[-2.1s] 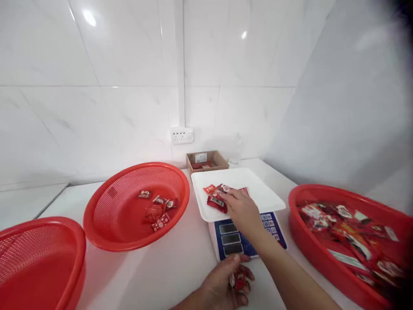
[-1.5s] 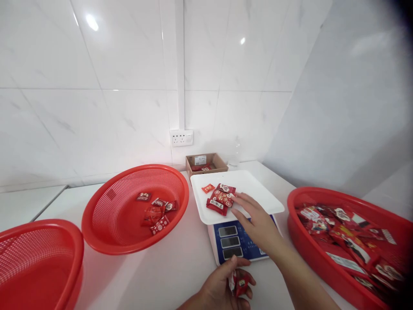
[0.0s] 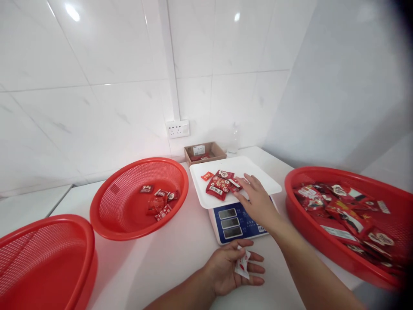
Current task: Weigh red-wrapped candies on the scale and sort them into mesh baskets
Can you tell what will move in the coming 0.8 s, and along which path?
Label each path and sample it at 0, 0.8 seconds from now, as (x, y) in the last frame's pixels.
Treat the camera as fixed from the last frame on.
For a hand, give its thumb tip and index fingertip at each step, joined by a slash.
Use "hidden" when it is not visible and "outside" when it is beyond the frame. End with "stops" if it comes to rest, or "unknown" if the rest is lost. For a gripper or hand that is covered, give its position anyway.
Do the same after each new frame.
left hand: (245, 248)/(251, 244) (254, 260)/(266, 255)
right hand: (236, 191)/(236, 177) (257, 263)/(245, 240)

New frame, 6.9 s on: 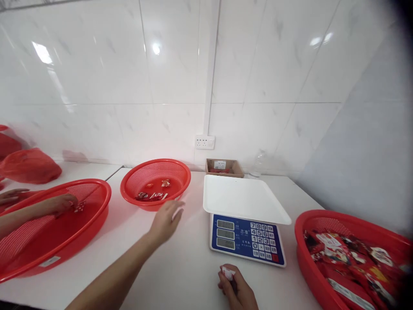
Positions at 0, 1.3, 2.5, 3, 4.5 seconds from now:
dark red candy packet: hidden hidden (240, 255) (247, 255) (228, 189)
left hand: (182, 213)/(187, 207) (253, 303)/(255, 303) (239, 249)/(253, 268) (244, 261)/(250, 264) unknown

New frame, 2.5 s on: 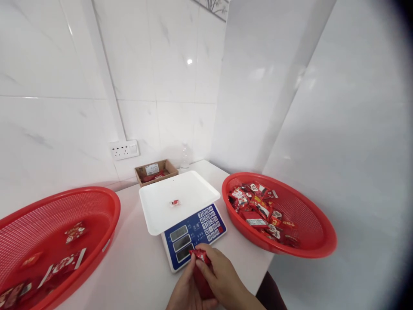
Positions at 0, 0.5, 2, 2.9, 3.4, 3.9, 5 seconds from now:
dark red candy packet: (200, 256) (205, 251) (168, 196) stops
red candy with white print: hidden (211, 286) hidden (212, 203) (176, 197) (176, 197) hidden
red packet with gold lettering: (203, 280) hidden hidden (206, 277) (203, 271) (199, 246) (181, 202)
left hand: (199, 254)/(215, 262) (207, 263)/(211, 259) unknown
right hand: (200, 260)/(194, 251) (208, 250)/(204, 242) (199, 251)/(195, 221) (214, 207)/(206, 199) (192, 224)/(184, 214) (201, 233)/(200, 234) (182, 205)/(181, 190)

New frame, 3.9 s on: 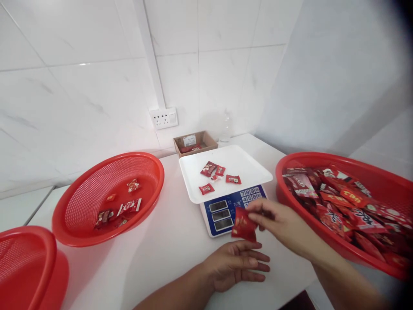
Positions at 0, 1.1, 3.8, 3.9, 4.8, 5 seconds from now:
red packet with gold lettering: (244, 224) (222, 176) stops
large red cartoon snack packet: hidden hidden (345, 174) (339, 181) (264, 247) (262, 248)
right hand: (249, 212)/(247, 213) (225, 179)/(224, 163) (364, 169)/(368, 177) (365, 179)/(369, 189) (273, 234)/(262, 220) (267, 240)/(258, 235)

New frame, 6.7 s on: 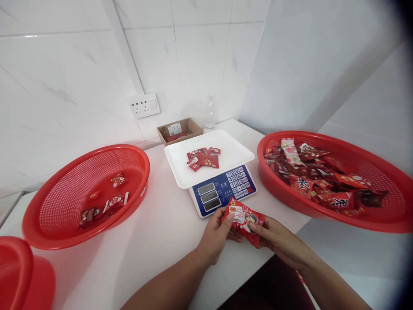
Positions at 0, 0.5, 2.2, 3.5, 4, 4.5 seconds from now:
large red cartoon snack packet: (245, 221) (246, 222) (253, 243) (243, 233) stops
red candy packet with gold circles: hidden hidden hidden (211, 164) (198, 164) (205, 162)
left hand: (233, 214)/(235, 212) (234, 213)/(234, 209) (253, 240)/(248, 234) (249, 246)/(249, 235) unknown

